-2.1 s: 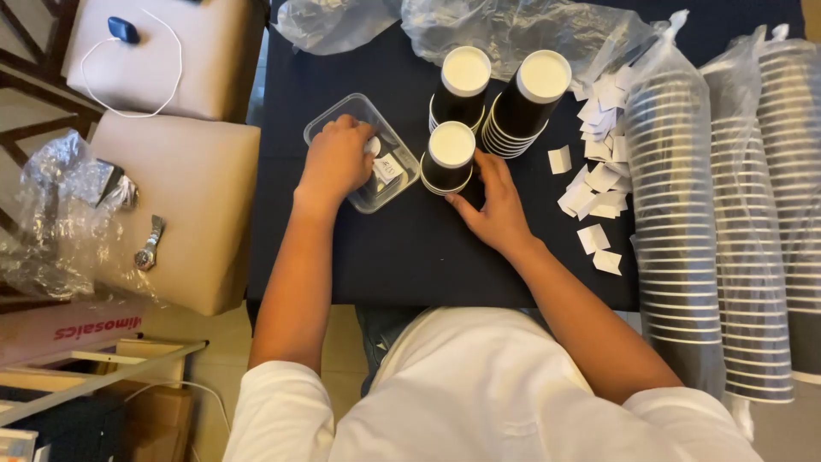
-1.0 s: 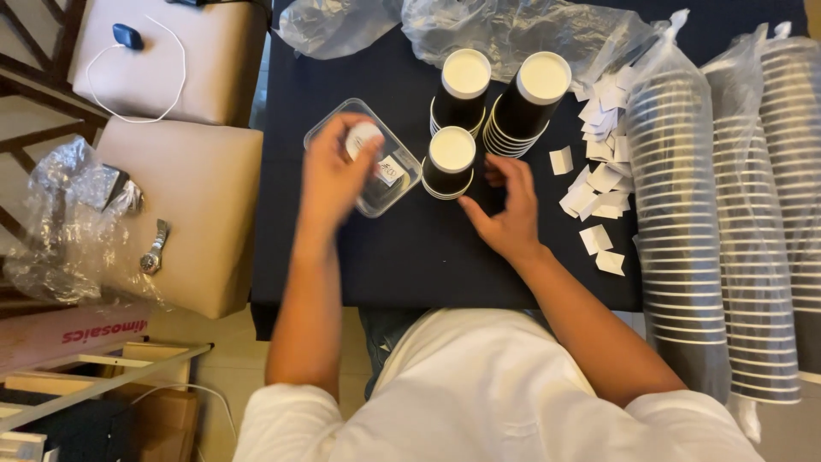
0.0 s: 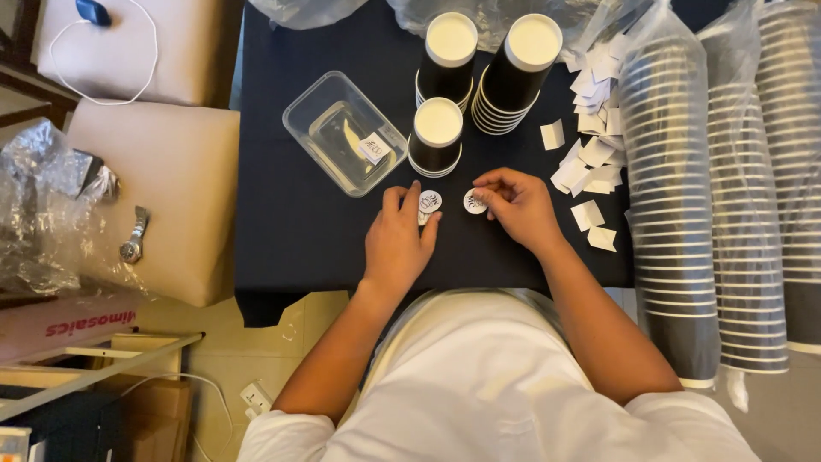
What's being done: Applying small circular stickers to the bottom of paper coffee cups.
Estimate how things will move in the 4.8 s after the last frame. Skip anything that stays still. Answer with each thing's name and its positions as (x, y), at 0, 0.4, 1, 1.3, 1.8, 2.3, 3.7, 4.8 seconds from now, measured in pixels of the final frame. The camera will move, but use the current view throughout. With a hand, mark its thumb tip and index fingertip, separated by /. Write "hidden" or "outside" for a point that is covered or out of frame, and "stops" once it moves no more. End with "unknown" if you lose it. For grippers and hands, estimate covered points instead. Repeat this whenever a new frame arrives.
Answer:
left hand: (434, 216)/(416, 187) (478, 219)/(479, 209) stops
right hand: (478, 194)/(477, 184) (482, 202)/(484, 194) (484, 207)/(502, 192) (483, 208)/(503, 198) (486, 210)/(508, 199) (487, 211)/(514, 202) stops

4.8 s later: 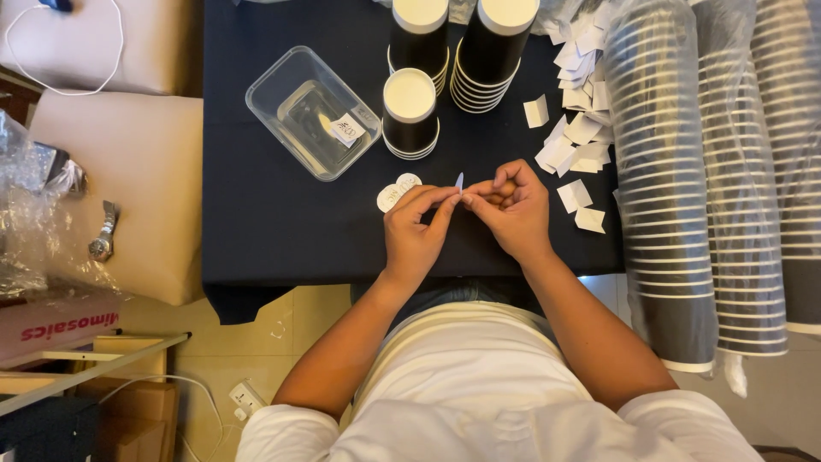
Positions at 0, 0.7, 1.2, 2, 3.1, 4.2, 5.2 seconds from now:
round white logo sticker: (459, 182) (459, 182) (458, 182) (461, 185) (460, 193) (466, 193) (484, 197)
short stack of black paper cups: (410, 149) (410, 149) (410, 149) (410, 149) (410, 149) (410, 149) (427, 139)
left hand: (456, 195)/(458, 189) (456, 195)/(458, 189) (456, 196)/(458, 190) (460, 198)/(462, 192) (452, 195)/(455, 190) (454, 195)/(453, 187) (423, 152)/(433, 73)
right hand: (467, 195)/(495, 186) (465, 196)/(498, 180) (464, 196)/(498, 180) (466, 199)/(500, 181) (466, 194)/(488, 172) (459, 204)/(486, 160) (487, 190)/(483, 190)

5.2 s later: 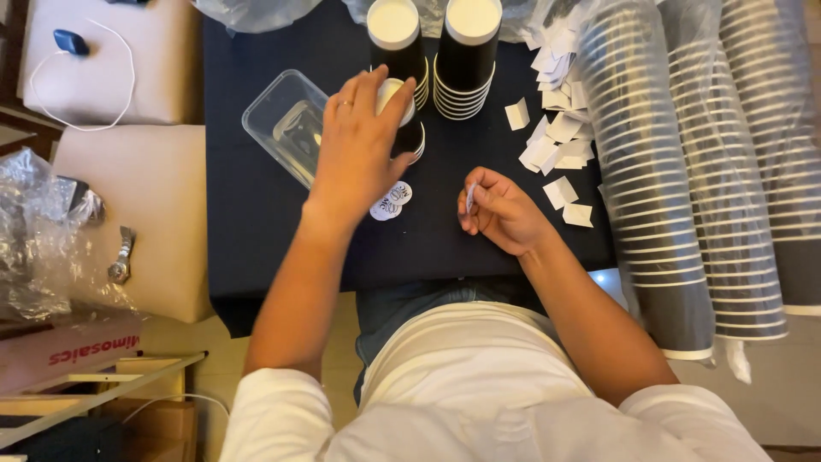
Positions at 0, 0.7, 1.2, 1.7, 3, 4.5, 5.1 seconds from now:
round white logo sticker: (471, 196) (492, 203) (483, 198) (496, 208) (468, 189) (459, 205) hidden
black paper cup: (399, 112) (441, 202) (449, 199) (456, 184) (450, 180) (459, 199) (465, 216)
short stack of black paper cups: (412, 145) (440, 155) (444, 148) (460, 135) (452, 135) (460, 149) (442, 182)
left hand: (409, 158)/(410, 83) (461, 212)/(429, 160) (450, 183)/(440, 145) (434, 173)/(446, 149) (457, 181)/(453, 160) (431, 183)/(456, 158) (460, 218)/(436, 162)
right hand: (473, 190)/(470, 190) (494, 191)/(493, 193) (488, 190)/(491, 192) (502, 202)/(501, 202) (476, 189)/(480, 181) (480, 193)/(469, 150) (449, 236)/(455, 175)

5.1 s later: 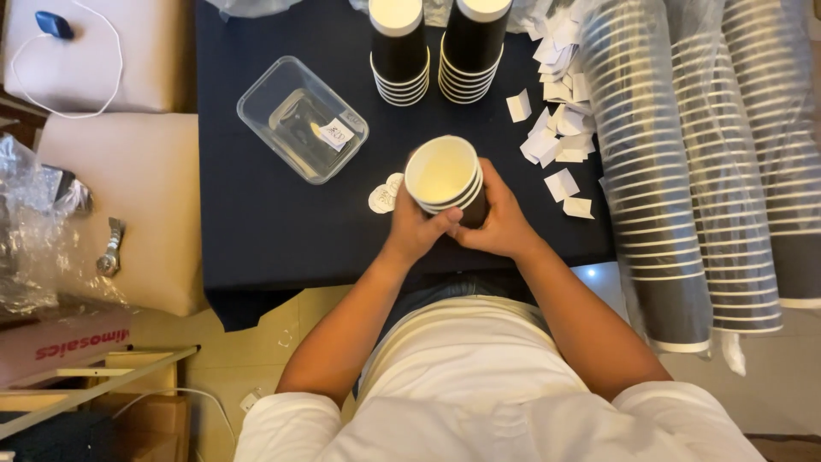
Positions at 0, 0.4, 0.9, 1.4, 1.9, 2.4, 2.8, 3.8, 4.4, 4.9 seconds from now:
round white logo sticker: (395, 182) (395, 182) (395, 182) (395, 182) (397, 184) (399, 185) (400, 186) (466, 200) (448, 209) (446, 208)
black paper cup: (467, 209) (470, 206) (482, 205) (484, 203) (502, 156) (488, 152) (494, 147) (502, 142) (501, 144) (504, 159)
short stack of black paper cups: (443, 175) (438, 167) (448, 164) (460, 161) (388, 83) (423, 119) stops
left hand: (462, 211)/(437, 153) (469, 181)/(429, 140) (491, 175)/(442, 133) (505, 172)/(448, 131) (446, 84)/(361, 41) (445, 146)/(375, 85) (409, 200)/(387, 154) (452, 206)/(451, 187) (434, 204)/(436, 190) (434, 202)/(435, 189)
right hand: (449, 229)/(457, 167) (444, 226)/(459, 163) (439, 219)/(477, 161) (448, 198)/(494, 153) (461, 180)/(536, 143) (460, 181)/(511, 129) (473, 180)/(521, 133) (466, 195)/(482, 186) (477, 181)/(541, 144) (495, 186)/(531, 118)

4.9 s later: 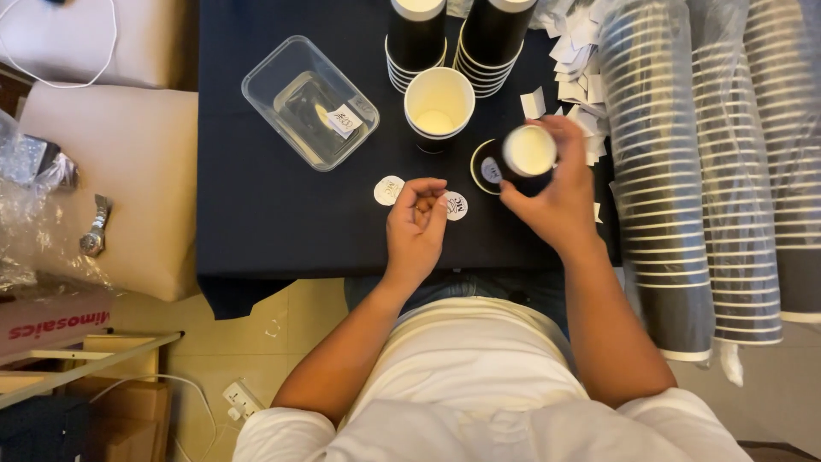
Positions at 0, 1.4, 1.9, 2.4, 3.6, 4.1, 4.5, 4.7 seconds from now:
round white logo sticker: (491, 169) (488, 139) stops
round white logo sticker: (454, 205) (469, 201) (465, 196) stops
black paper cup: (516, 158) (512, 126) stops
left hand: (441, 198)/(443, 185) (460, 208)/(449, 180) (460, 206)/(442, 186) (465, 213)/(445, 195) stops
right hand: (505, 186)/(548, 118) (473, 195)/(480, 191) (468, 202)/(489, 188) (471, 206)/(497, 180) stops

